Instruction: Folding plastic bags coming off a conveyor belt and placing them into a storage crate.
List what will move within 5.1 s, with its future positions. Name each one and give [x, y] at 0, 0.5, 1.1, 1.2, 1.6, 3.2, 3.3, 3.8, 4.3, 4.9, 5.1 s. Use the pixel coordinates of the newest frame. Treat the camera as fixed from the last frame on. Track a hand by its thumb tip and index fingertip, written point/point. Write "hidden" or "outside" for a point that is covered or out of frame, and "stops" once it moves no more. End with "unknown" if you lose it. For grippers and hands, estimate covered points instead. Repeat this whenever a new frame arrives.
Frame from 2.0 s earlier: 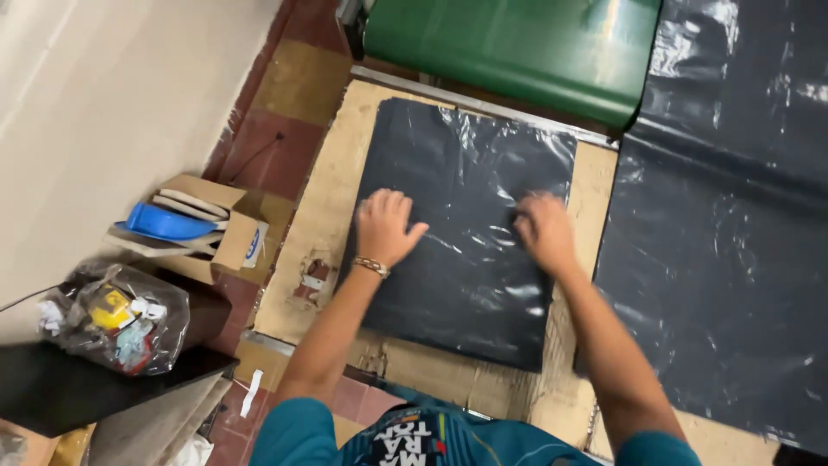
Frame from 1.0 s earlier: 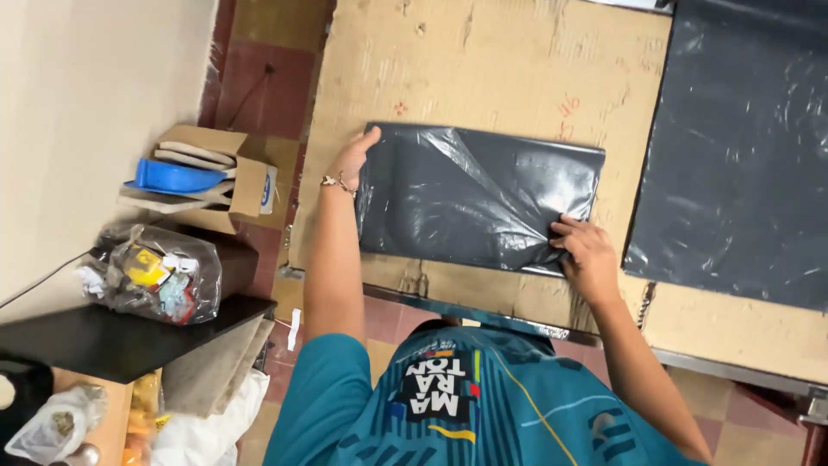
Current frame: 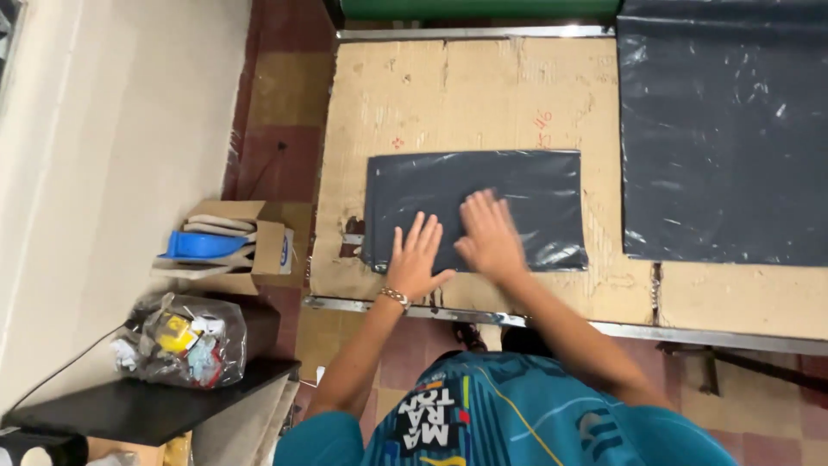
black plastic bag bundle: [474, 210] [484, 233] [516, 239] [518, 240] [468, 231] [460, 218] stops
black plastic bag bundle: [724, 116] [724, 116] [724, 116] [724, 116] [724, 116] [731, 241] [746, 243] [653, 187] [665, 184] [689, 217] [678, 237]
left hand: [453, 269]/[438, 221] [450, 312]/[436, 310] [456, 219]/[447, 223] [455, 220]/[446, 226] [441, 206]/[432, 177] outside outside [590, 109]/[563, 109] [605, 106]/[589, 86] [566, 133]/[602, 155] [554, 161]/[560, 165]
right hand: [474, 236]/[485, 197] [467, 315]/[457, 281] [546, 277]/[536, 278] [550, 281]/[541, 281] [646, 276]/[669, 240] outside outside [783, 120]/[788, 119] [764, 113]/[807, 101] outside [810, 276]/[814, 269]

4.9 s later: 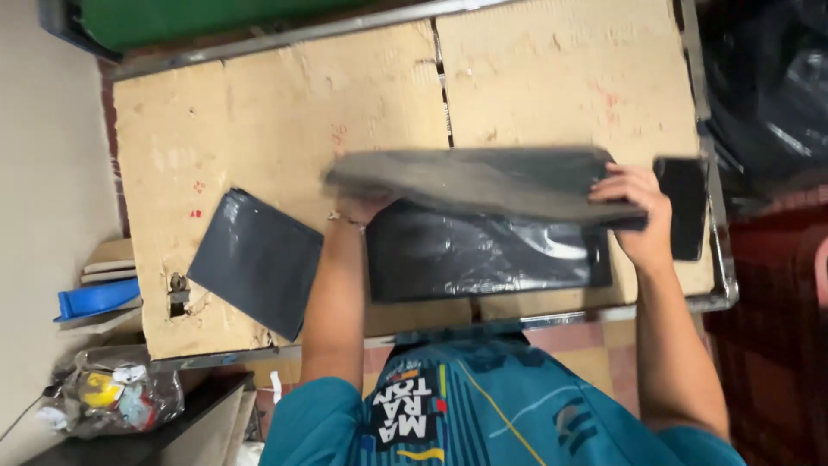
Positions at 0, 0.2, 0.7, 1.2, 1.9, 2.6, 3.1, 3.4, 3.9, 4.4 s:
black plastic bag bundle: [485, 214] [485, 233] [483, 235] [487, 234] [516, 255] [550, 232] [495, 274] [252, 257] [255, 265] [268, 325]
left hand: [356, 148]/[404, 159] [360, 174]/[376, 173] [371, 180]/[351, 169] [449, 231]/[427, 189] [502, 235]/[495, 260] [506, 195]/[486, 182] [386, 292]/[383, 282] [204, 235]/[191, 231] [225, 218]/[213, 212] [269, 271]/[261, 251]
right hand: [584, 202]/[594, 192] [586, 257]/[585, 252] [591, 283]/[589, 239] [507, 206]/[532, 167] [517, 321]/[509, 319] [569, 281]/[565, 287] [501, 260]/[499, 242] [316, 270]/[318, 255] [319, 281]/[338, 246] [307, 303]/[328, 240]

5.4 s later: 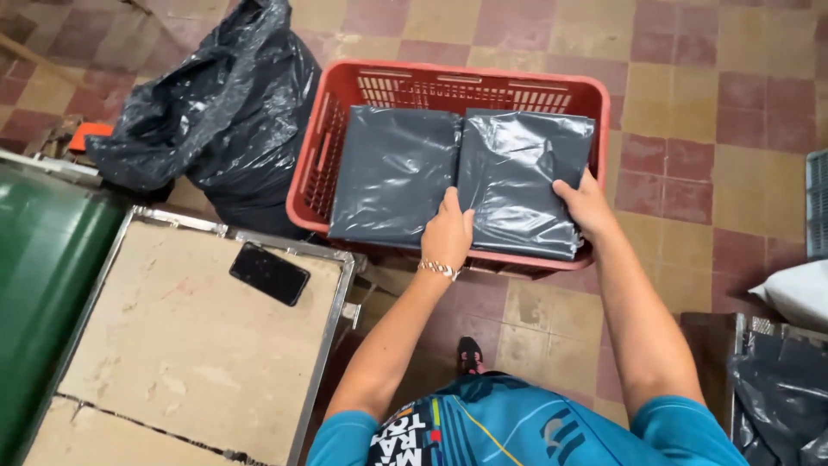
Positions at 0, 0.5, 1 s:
black plastic bag bundle: [524, 181] [517, 186] [508, 194]
left hand: [471, 213]/[453, 191] [521, 249]/[504, 208] [511, 267]/[501, 251]
right hand: [555, 180]/[565, 168] [544, 159]/[579, 120] [470, 141]/[475, 124]

